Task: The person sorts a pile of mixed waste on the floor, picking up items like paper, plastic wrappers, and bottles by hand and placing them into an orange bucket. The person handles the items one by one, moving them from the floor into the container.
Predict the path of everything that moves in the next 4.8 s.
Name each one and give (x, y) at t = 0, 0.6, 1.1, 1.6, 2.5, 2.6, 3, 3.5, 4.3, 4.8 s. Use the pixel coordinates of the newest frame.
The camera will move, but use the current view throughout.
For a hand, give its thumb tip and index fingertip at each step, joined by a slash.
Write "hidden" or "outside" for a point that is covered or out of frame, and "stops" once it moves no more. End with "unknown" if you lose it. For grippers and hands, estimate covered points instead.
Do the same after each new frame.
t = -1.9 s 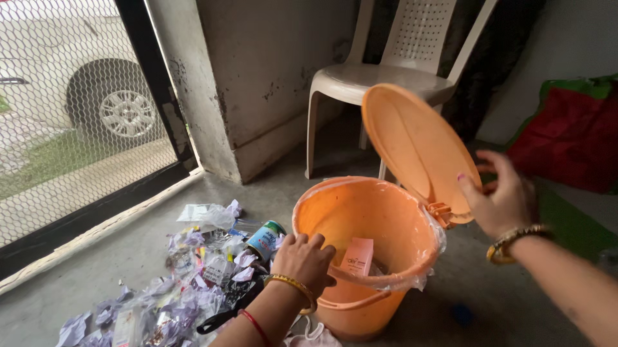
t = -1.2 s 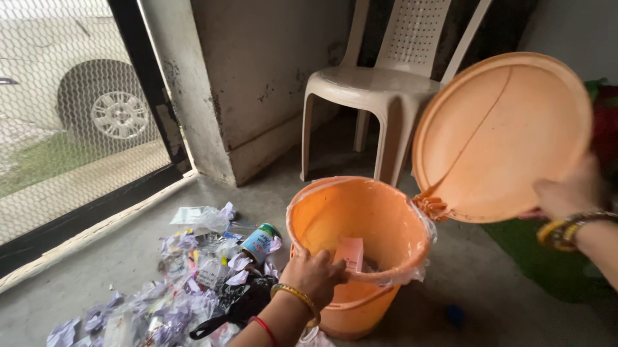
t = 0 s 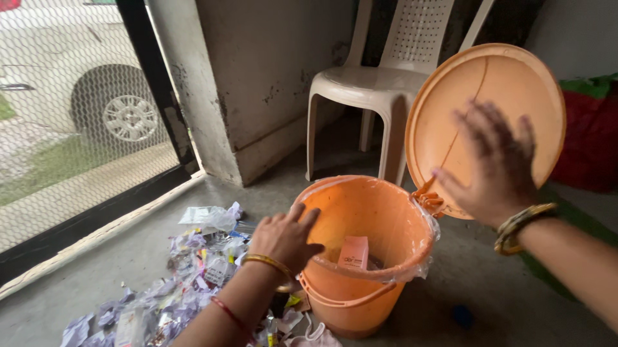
left hand: (323, 250)/(316, 211) (189, 249)/(189, 251) (137, 280)/(127, 265) (137, 286)/(134, 271) (297, 324)/(298, 323) outside outside outside (287, 223)/(274, 202) (154, 220)/(144, 197)
right hand: (437, 173)/(459, 113) (369, 204)/(368, 199) (336, 270)/(323, 225) (382, 264)/(360, 222) (399, 311)/(367, 295) (416, 335)/(383, 321) (463, 329)/(441, 319) (446, 324)/(434, 320) (393, 296)/(368, 286) (385, 316)/(341, 287)

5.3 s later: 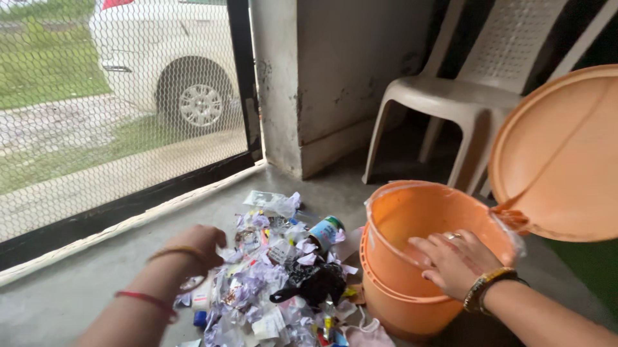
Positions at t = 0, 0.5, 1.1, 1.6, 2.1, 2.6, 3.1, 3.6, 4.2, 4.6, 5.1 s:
black plastic bag: (317, 283) (314, 279) (312, 281) (287, 293) (323, 267) (324, 246) (415, 168) (418, 231) (437, 255) stops
left hand: (222, 264)/(224, 247) (284, 288)/(281, 277) (284, 285)/(280, 276) (299, 235)/(296, 231) (322, 221)/(319, 221) (282, 158)/(273, 171) (269, 209)/(251, 213) (293, 219)/(278, 225) (285, 216)/(272, 225) (247, 220)/(224, 214) (192, 280)/(176, 257)
right hand: (427, 275)/(413, 240) (416, 272)/(420, 269) (412, 258)/(410, 229) (381, 246)/(381, 231) (340, 249)/(334, 237) (336, 209)/(336, 203) (438, 123)/(446, 115) (432, 209)/(435, 204) (430, 226)/(441, 213) (388, 242)/(391, 209) (355, 265)/(344, 221)

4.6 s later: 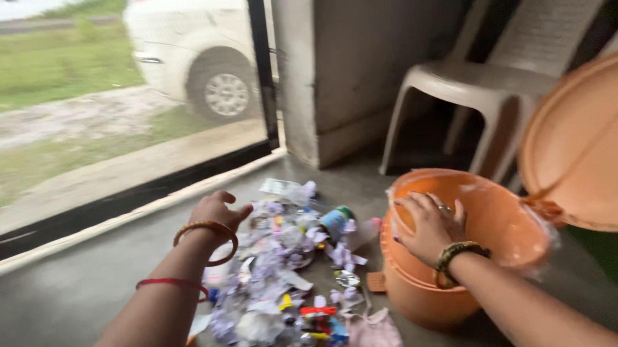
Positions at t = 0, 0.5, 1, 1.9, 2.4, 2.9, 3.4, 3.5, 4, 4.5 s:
small clear plastic pouch: hidden hidden (272, 335) (302, 342) (310, 276) (348, 239) (442, 194) (450, 206) hidden hidden
left hand: (252, 209)/(231, 202) (196, 265)/(183, 243) (277, 307)/(277, 284) (294, 327)/(296, 325) (299, 271)/(297, 266) (334, 243)/(325, 227) (327, 264)/(321, 249) (327, 268)/(319, 253) (304, 277)/(294, 264) outside/(307, 341)
right hand: (398, 235)/(402, 200) (359, 256)/(347, 210) (357, 305)/(345, 270) (336, 335)/(330, 318) (333, 290)/(333, 276) (357, 236)/(358, 232) (462, 180)/(470, 182) (469, 195)/(477, 195) (432, 226)/(439, 222) (352, 343)/(352, 332)

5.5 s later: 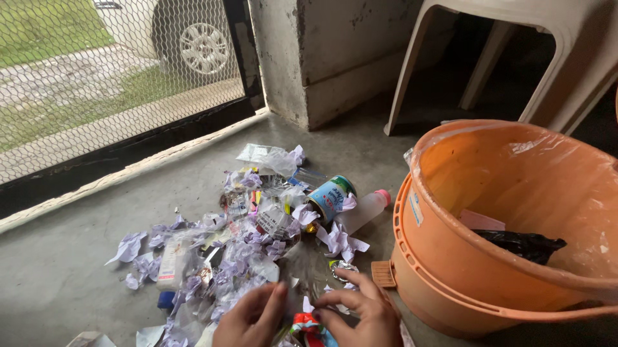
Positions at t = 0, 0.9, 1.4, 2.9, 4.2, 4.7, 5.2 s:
black and white printed packet: (309, 275) (314, 238) (356, 246) hidden hidden hidden hidden
brown-stained clear wrapper: hidden hidden hidden hidden hidden (260, 310) (324, 264)
left hand: (281, 293)/(280, 295) (287, 217)/(294, 206) (299, 234)/(313, 228) (241, 313)/(219, 284) unknown
right hand: (323, 316)/(321, 296) (342, 252)/(339, 236) (380, 232)/(373, 216) (487, 195)/(506, 165) outside (353, 295)/(351, 279) (366, 247)/(366, 233)

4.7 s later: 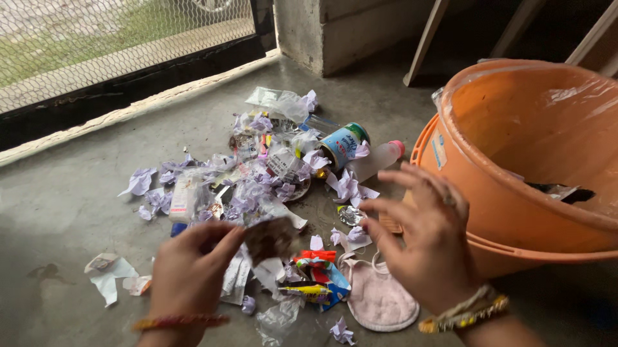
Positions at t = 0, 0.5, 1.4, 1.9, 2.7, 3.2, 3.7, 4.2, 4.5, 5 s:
brown-stained clear wrapper: (270, 239) (342, 193) (525, 54) hidden hidden hidden hidden hidden hidden hidden
yellow snack wrapper: (305, 289) (305, 289) (305, 289) (305, 289) (315, 289) (319, 277) (289, 217) (318, 266) (331, 272) (327, 241)
left hand: (238, 233)/(233, 232) (305, 173)/(303, 173) (266, 189)/(260, 170) (250, 220)/(244, 203) (294, 306)/(305, 301) (290, 301)/(298, 291) (233, 265)/(267, 230) (248, 301)/(284, 273) (274, 291)/(299, 273) (266, 301)/(303, 253)
right hand: (367, 226)/(366, 211) (388, 178)/(389, 165) (576, 46)/(575, 48) (520, 138)/(547, 109) (369, 292)/(371, 267) (372, 297)/(375, 271) (368, 278)/(374, 247) (349, 287)/(350, 251) (372, 277)/(368, 258) (367, 254)/(370, 231)

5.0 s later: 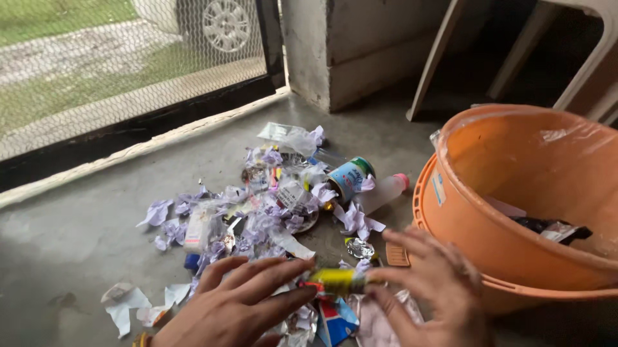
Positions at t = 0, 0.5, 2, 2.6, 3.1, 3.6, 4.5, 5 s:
yellow snack wrapper: (336, 280) (509, 160) hidden hidden hidden hidden hidden hidden
white bottle with blue cap: (199, 229) (199, 229) (199, 229) (205, 225) (213, 204) (311, 202) (524, 147) (560, 246)
left hand: (279, 338)/(314, 291) (257, 276)/(274, 208) (180, 283)/(204, 262) (195, 281)/(208, 264) (199, 206)/(200, 200) (281, 195)/(289, 184) (293, 194)/(293, 136) (283, 192)/(277, 148)
right hand: (374, 294)/(376, 271) (548, 184)/(561, 180) (291, 263)/(291, 240) (304, 270)/(305, 246) (311, 271)/(312, 247) (335, 251)/(352, 201) (495, 190)/(508, 166) (531, 201)/(531, 189)

